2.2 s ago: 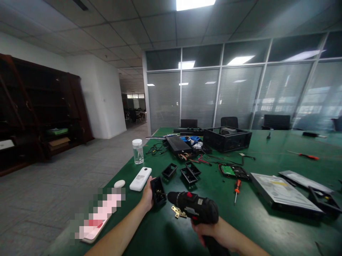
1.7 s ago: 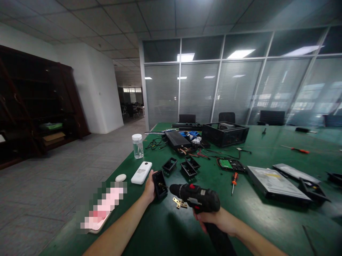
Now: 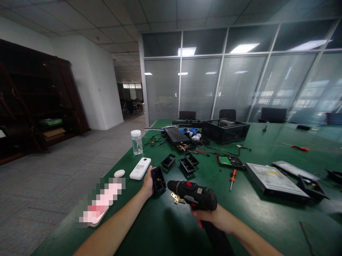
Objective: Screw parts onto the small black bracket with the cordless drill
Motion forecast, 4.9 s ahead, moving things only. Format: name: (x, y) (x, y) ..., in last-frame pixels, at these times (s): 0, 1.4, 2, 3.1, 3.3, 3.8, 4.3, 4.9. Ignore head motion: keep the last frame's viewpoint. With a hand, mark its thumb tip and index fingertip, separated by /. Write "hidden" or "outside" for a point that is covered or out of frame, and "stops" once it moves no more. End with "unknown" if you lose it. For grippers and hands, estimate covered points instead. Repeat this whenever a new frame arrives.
right hand: (195, 216)/(194, 214) (195, 222)/(190, 214) stops

